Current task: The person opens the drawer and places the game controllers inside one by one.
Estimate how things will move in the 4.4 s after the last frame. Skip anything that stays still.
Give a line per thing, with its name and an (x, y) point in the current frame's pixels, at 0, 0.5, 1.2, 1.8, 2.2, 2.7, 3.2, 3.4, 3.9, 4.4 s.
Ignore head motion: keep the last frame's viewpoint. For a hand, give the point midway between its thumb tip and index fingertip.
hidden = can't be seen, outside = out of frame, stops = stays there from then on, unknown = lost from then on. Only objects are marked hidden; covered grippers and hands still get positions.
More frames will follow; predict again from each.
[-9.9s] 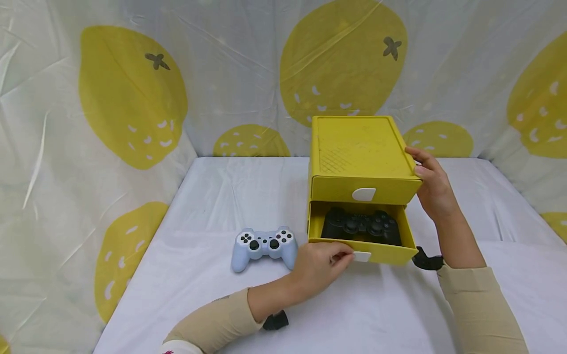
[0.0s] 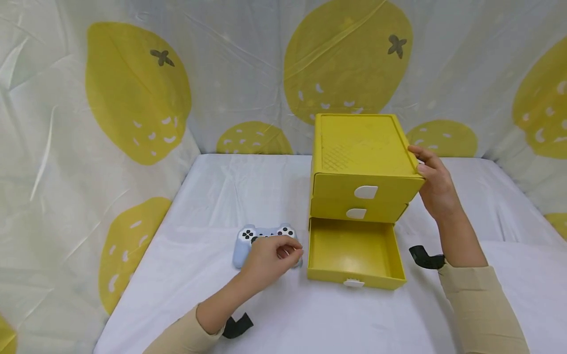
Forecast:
light blue game controller: (265, 241) (265, 241) (265, 241) (267, 242) (270, 240) (269, 238) (272, 233) (278, 233) (300, 234) (324, 236)
left hand: (307, 254) (262, 236) (247, 232) (256, 230) (259, 230) (256, 229) (258, 225) (265, 224) (285, 222) (309, 223)

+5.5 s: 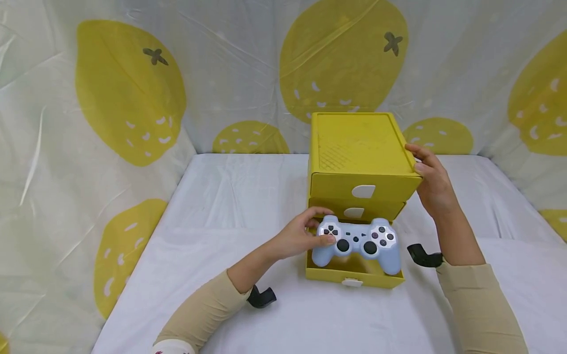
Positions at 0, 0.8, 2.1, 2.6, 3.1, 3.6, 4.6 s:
left hand: (339, 229) (347, 241) (341, 241) (340, 237) (340, 236) (339, 236) (350, 287)

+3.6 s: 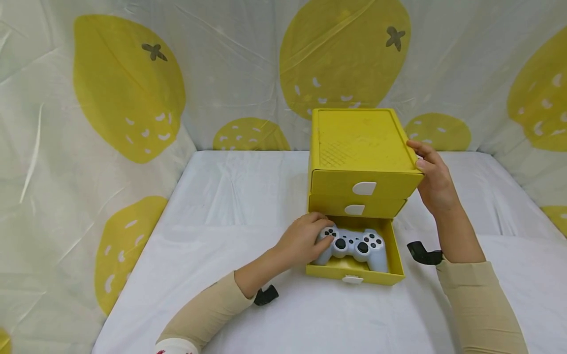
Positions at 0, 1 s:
left hand: (340, 233) (350, 284)

